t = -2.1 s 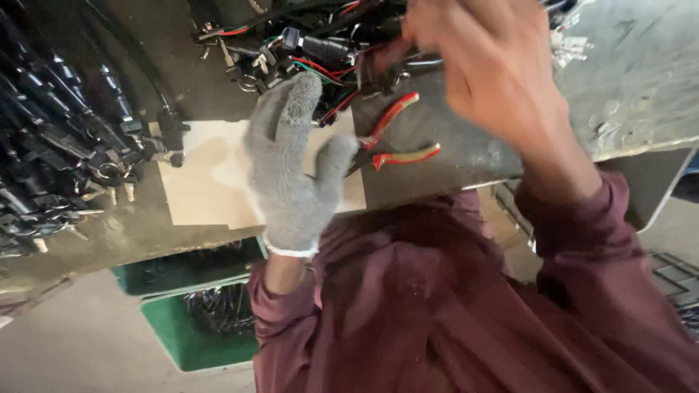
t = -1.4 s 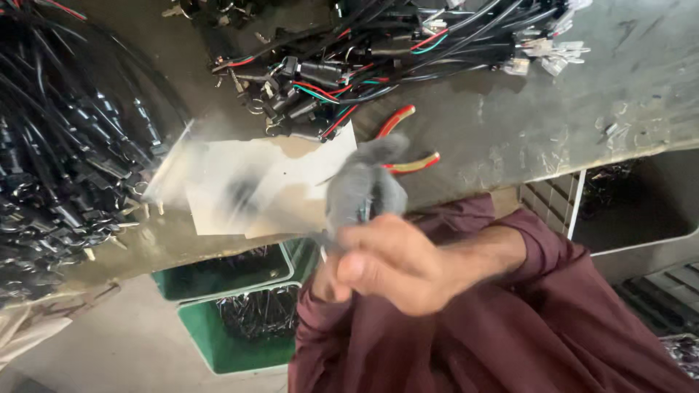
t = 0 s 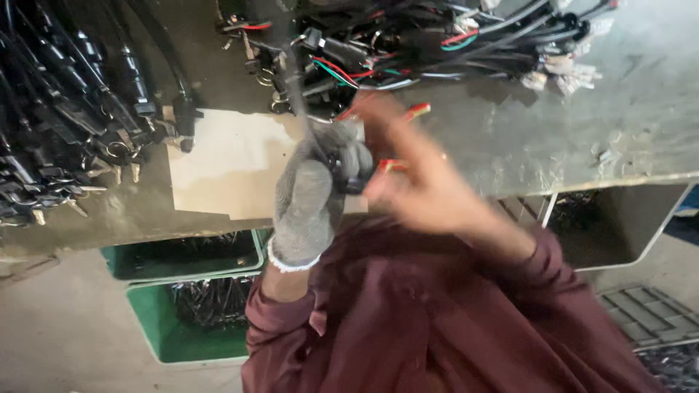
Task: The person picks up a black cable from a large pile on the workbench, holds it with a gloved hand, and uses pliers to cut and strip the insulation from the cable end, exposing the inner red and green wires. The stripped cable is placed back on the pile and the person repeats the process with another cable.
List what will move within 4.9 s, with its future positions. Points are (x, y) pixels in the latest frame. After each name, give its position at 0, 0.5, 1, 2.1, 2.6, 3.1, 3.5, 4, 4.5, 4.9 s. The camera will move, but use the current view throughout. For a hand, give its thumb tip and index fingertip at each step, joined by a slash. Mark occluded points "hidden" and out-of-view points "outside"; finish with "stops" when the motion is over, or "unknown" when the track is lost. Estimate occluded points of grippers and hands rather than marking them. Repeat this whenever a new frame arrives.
red and yellow pliers: (391, 162) (391, 162) (391, 162) (391, 162) (391, 162) (403, 151) (396, 163) (391, 172) (406, 181) (405, 181)
black cable with key switch: (304, 120) (293, 193) (255, 231) (236, 238) (324, 98) (409, 131) (433, 119) (384, 115) (424, 125) (418, 128)
left hand: (326, 176)/(339, 157) (351, 190)/(341, 170) (374, 195)/(354, 170) (375, 251)/(378, 223) (370, 180)/(371, 154) (335, 178)/(335, 160) (384, 211)/(366, 152) (382, 208)/(335, 145) (391, 207)/(342, 158) (374, 192)/(337, 158)
right hand: (372, 181)/(378, 101) (392, 179)/(376, 152) (372, 192)/(375, 149) (375, 233)/(380, 236) (381, 184)/(383, 147) (399, 173)/(407, 133) (385, 181)/(393, 153) (383, 182)/(391, 154) (395, 191)/(399, 161) (397, 189)/(409, 164)

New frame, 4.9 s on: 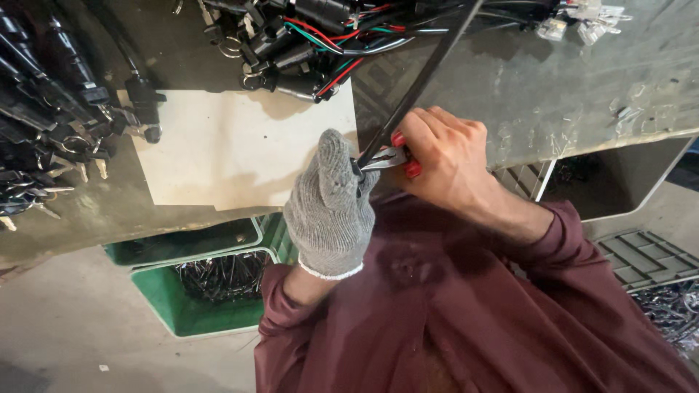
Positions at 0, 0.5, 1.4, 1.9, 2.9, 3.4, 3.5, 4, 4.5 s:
red and yellow pliers: (402, 156) (407, 177) (414, 104) stops
black cable with key switch: (415, 93) (486, 138) hidden hidden hidden hidden hidden hidden hidden
black cable with key switch: hidden hidden hidden outside (345, 200) (515, 264) (509, 272) (305, 123) (215, 199)
left hand: (368, 169)/(324, 135) (389, 232)/(369, 162) (178, 75)/(133, 1) outside (235, 229)/(289, 219) (481, 270)/(493, 255) (480, 262)/(492, 238) (327, 150)/(330, 123) (362, 170)/(339, 152)
right hand: (393, 162)/(406, 135) (384, 169)/(394, 145) unknown

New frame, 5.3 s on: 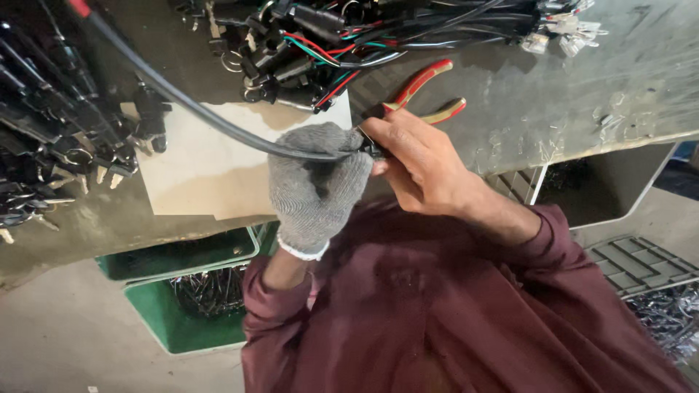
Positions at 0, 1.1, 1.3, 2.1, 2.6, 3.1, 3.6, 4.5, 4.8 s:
red and yellow pliers: (415, 100) (415, 100) (415, 100) (412, 119) (397, 160) (384, 157) (390, 161) (404, 177) (404, 171)
black cable with key switch: (224, 124) (273, 209) (251, 192) (348, 75) (458, 123) (368, 92) (405, 99) (417, 102) (413, 99)
left hand: (367, 163)/(346, 146) (377, 237)/(380, 197) (377, 220)/(382, 201) (332, 173)/(349, 159) (335, 185)/(340, 136) (367, 200)/(311, 138) (387, 207)/(338, 149) (390, 207)/(347, 155) (378, 193)/(343, 156)
right hand: (379, 160)/(367, 127) (381, 222)/(376, 220) (383, 223)/(358, 205) (396, 152)/(413, 102) (362, 165)/(386, 142) (387, 174)/(380, 137) (365, 161)/(377, 145) (387, 184)/(396, 157) (390, 174)/(408, 155)

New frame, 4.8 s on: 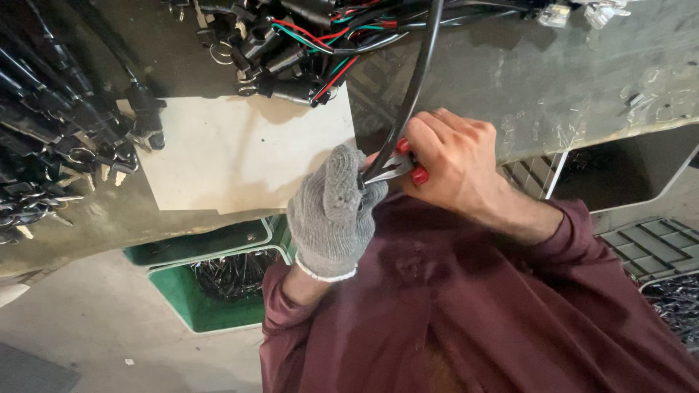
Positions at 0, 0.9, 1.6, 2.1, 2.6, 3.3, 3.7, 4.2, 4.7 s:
red and yellow pliers: (408, 162) (411, 173) hidden hidden (418, 96) stops
black cable with key switch: (417, 82) (507, 118) (49, 144) (16, 132) stops
black cable with key switch: hidden hidden (385, 36) (406, 139) (308, 157) (316, 239) (362, 156) (467, 173) (296, 177)
left hand: (383, 184)/(343, 147) (401, 235)/(390, 160) (157, 180)/(38, 157) (359, 173)/(376, 152) (282, 244)/(302, 210) (315, 191)/(334, 178) (378, 195)/(378, 172) (381, 219)/(393, 199) (348, 162)/(337, 143)
right hand: (396, 163)/(414, 143) (368, 172)/(397, 153) (373, 89)/(368, 47) (409, 100)/(409, 96) (334, 179)/(339, 149) (353, 268)/(353, 242) (406, 232)/(389, 182) (698, 33)/outside (375, 162)/(368, 110)

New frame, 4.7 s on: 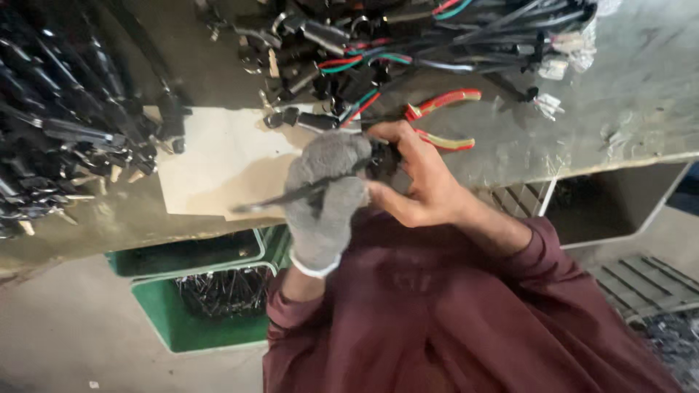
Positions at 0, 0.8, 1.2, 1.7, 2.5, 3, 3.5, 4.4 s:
red and yellow pliers: (426, 118) (426, 118) (426, 118) (426, 118) (400, 171) (395, 169) (407, 171) (402, 145)
black cable with key switch: (306, 190) (252, 159) (326, 233) (287, 89) (447, 118) (356, 103) (416, 103) (113, 135)
left hand: (357, 179)/(348, 161) (373, 182)/(357, 147) (385, 244)/(386, 215) (344, 179)/(348, 142) (348, 200)/(349, 162) (385, 207)/(325, 152) (358, 184)/(329, 161) (198, 156)/(161, 134)
right hand: (380, 182)/(377, 134) (382, 185)/(366, 175) (381, 232)/(389, 230) (366, 210)/(373, 151) (378, 181)/(400, 156) (385, 181)/(390, 146) (394, 179)/(407, 158) (381, 167)/(391, 114)

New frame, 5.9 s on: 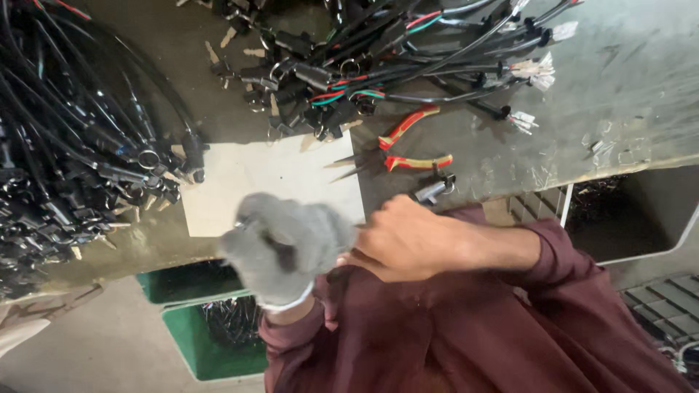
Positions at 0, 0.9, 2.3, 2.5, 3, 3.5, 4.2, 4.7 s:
red and yellow pliers: (393, 152) (393, 152) (393, 152) (393, 152) (393, 152) (393, 152) (407, 140) (383, 185)
black cable with key switch: (355, 238) (458, 243) (235, 253) (247, 201) (271, 153) (253, 256) (336, 115) (414, 133)
left hand: (267, 224)/(290, 211) (439, 265)/(436, 249) (367, 211)/(341, 201) (364, 203)/(345, 186) (369, 212)/(362, 183) (377, 247)/(377, 231) (336, 198)/(340, 180) (335, 220)/(344, 182)
right hand: (347, 265)/(367, 244) (638, 184)/(564, 226) (374, 204)/(354, 174) (375, 205)/(359, 174) (372, 210)/(379, 213) (388, 249)/(373, 242) (396, 169)/(413, 128) (371, 185)/(376, 167)

